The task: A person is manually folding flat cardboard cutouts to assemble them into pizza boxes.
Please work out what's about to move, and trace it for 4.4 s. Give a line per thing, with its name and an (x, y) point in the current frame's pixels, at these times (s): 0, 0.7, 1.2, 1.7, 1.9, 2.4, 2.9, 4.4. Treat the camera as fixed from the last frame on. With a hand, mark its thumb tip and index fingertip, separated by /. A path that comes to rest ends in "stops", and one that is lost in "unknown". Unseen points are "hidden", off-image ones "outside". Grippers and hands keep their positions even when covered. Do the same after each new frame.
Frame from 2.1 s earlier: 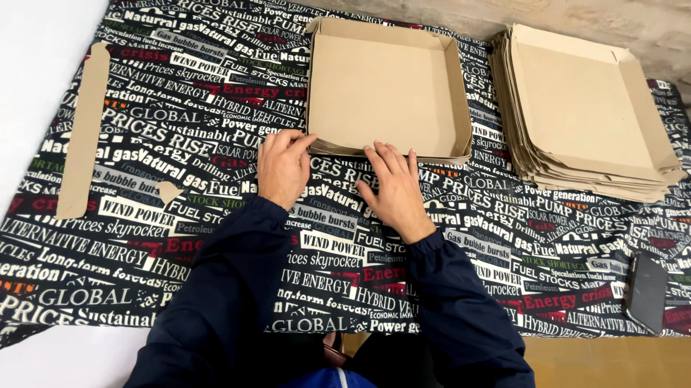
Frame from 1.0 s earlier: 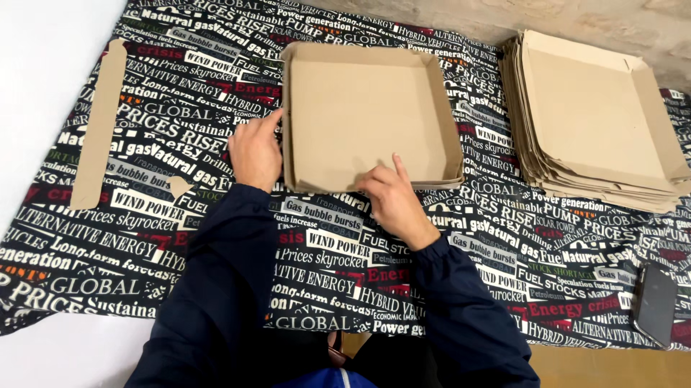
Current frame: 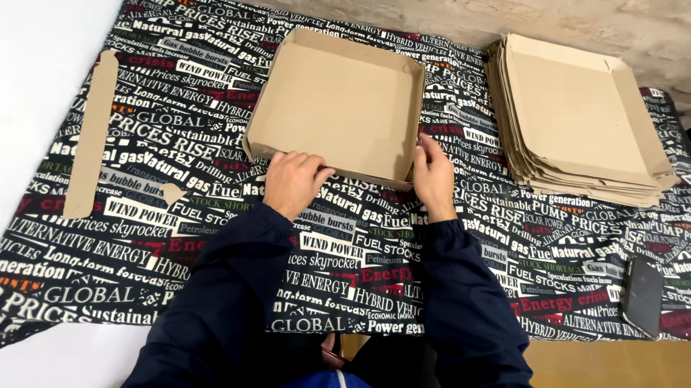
cardboard pizza box lid: (338, 106) (363, 99) (368, 99) (371, 98) (374, 98) (375, 101) (376, 100) (380, 104)
cardboard pizza box base: (338, 110) (364, 102) (368, 102) (371, 101) (374, 101) (375, 104) (376, 103) (380, 107)
left hand: (333, 171)/(322, 165) (325, 161)/(329, 152) (283, 151)/(293, 144) (304, 157)/(299, 156) (310, 159)/(300, 156) (313, 158)/(300, 156) (305, 151)/(308, 152) (320, 153)/(320, 160)
right hand: (420, 151)/(422, 134) (401, 161)/(400, 157) (381, 170)/(379, 160) (378, 165)/(384, 165) (379, 164)/(386, 166) (378, 166)/(385, 167) (374, 164)/(382, 165) (377, 165)/(374, 160)

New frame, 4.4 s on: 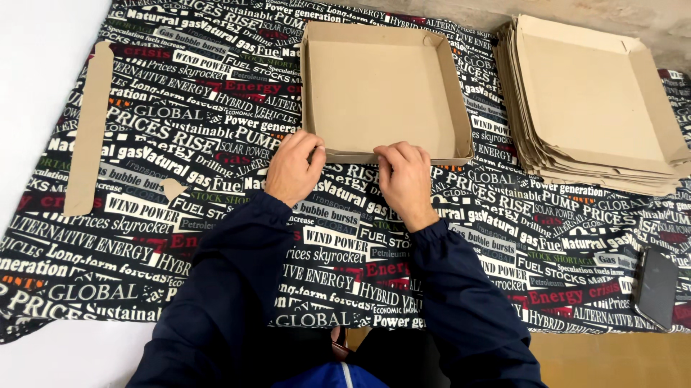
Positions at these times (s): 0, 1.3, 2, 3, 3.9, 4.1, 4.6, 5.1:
cardboard pizza box lid: (383, 94) (393, 90) (395, 92) (519, 84) (363, 41) (395, 43) (394, 75) (400, 105)
left hand: (321, 147)/(321, 154) (334, 152)/(319, 120) (338, 153)/(320, 119) (356, 171)/(340, 139) (343, 155)/(339, 151) (341, 158)/(335, 152) (300, 130)/(293, 117) (331, 147)/(319, 111)
right hand: (380, 158)/(377, 152) (383, 144)/(387, 145) (437, 151)/(433, 155) (589, 159)/(592, 142) (545, 142)/(509, 134) (569, 131)/(546, 111) (498, 128)/(492, 124) (500, 138)/(496, 129)

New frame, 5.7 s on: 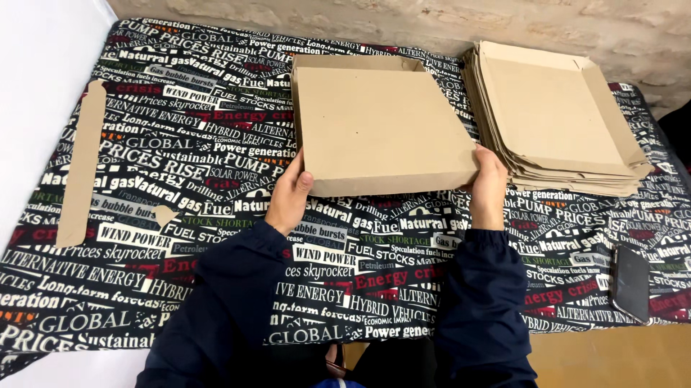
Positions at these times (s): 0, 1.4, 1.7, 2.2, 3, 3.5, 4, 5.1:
cardboard pizza box lid: (378, 124) (373, 114) (376, 117) (386, 115) (373, 111) (371, 112) (366, 113) (341, 96)
cardboard pizza box base: (369, 116) (369, 116) (369, 116) (369, 116) (369, 118) (367, 117) (365, 118) (341, 105)
left hand: (312, 169)/(307, 143) (294, 166)/(286, 142) (293, 166)/(286, 142) (317, 169)/(306, 148) (305, 163)/(300, 159) (312, 170)/(301, 161) (321, 187)/(310, 154) (271, 163)/(254, 135)
right hand: (478, 146)/(471, 143) (473, 148)/(460, 148) (469, 151)/(456, 158) (484, 144)/(479, 141) (454, 156)/(464, 137) (456, 155)/(459, 143) (444, 156)/(446, 144) (450, 156)/(456, 131)

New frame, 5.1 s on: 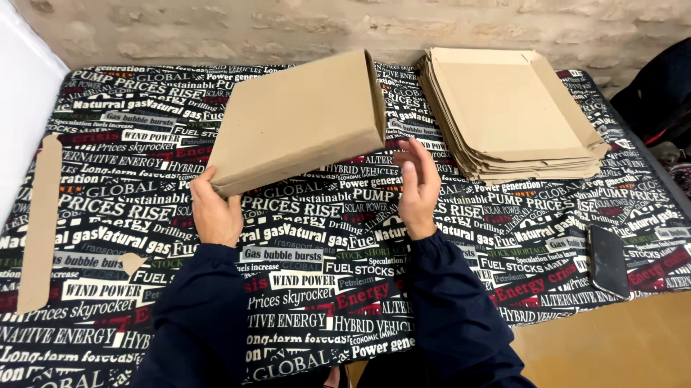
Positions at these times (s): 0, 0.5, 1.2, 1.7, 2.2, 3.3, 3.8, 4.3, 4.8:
cardboard pizza box lid: (297, 119) (118, 77) (115, 115) (119, 115) (106, 108) stops
cardboard pizza box base: (299, 127) (114, 87) (115, 125) (120, 125) (108, 118) stops
left hand: (236, 194)/(214, 169) (192, 168)/(179, 180) (162, 168)/(189, 181) (193, 174)/(163, 166) (201, 158)/(169, 150) (198, 173)/(152, 155) (94, 242)/(64, 232) (72, 258)/(21, 258) (48, 252)/outside
right hand: (406, 164)/(408, 140) (414, 157)/(401, 143) (399, 157)/(381, 156) (388, 159)/(374, 163) (383, 161)/(370, 166) (368, 175)/(363, 174) (363, 179)/(359, 176) stops

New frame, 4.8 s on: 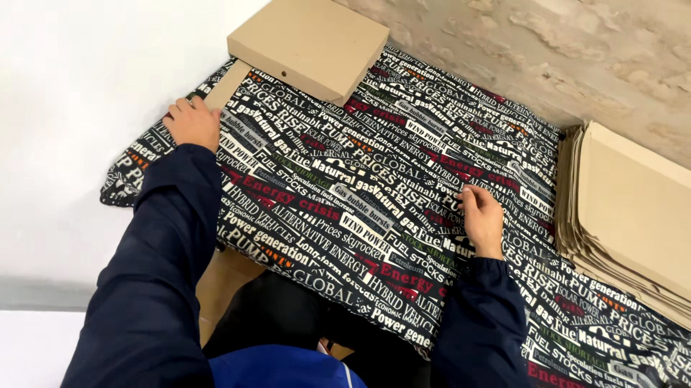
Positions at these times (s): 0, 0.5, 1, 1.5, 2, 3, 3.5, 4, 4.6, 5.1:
long cardboard strip: (223, 92) (210, 106) (266, 124) (364, 88) (382, 91) (373, 78) (370, 87) stops
left hand: (219, 115)/(194, 105) (198, 131)/(176, 129) (232, 144)/(226, 149) (344, 106)/(339, 112) (374, 147)/(369, 134) (366, 111)/(364, 117) (376, 119)/(382, 116) (374, 115)/(385, 107) (473, 177)/(487, 176) (433, 185)/(435, 165)
right hand: (466, 191)/(465, 187) (466, 192)/(464, 188) (463, 193)/(462, 189) (465, 194)/(463, 190) (462, 195)/(462, 191) (461, 193)/(460, 189) (459, 193)/(459, 189) (460, 194)/(459, 190) (461, 200)/(462, 192) (485, 197)/(485, 193)

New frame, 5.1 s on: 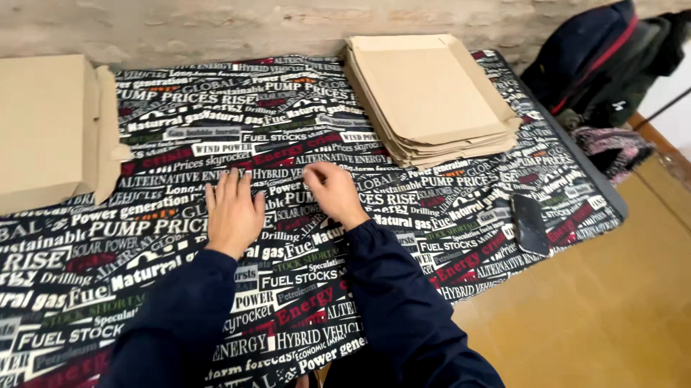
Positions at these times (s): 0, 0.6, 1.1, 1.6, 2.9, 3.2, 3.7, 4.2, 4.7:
flat cardboard box cutout: (426, 88) (426, 88) (426, 88) (426, 88) (426, 88) (426, 88) (434, 92) (425, 104) (385, 118)
right hand: (303, 174)/(302, 168) (421, 149)/(429, 143) (413, 147)/(426, 139) (405, 143)/(424, 140) (409, 136)/(428, 141) (408, 137)/(423, 136) (405, 139)/(411, 140) (386, 135)/(388, 134) (330, 162)/(333, 167)

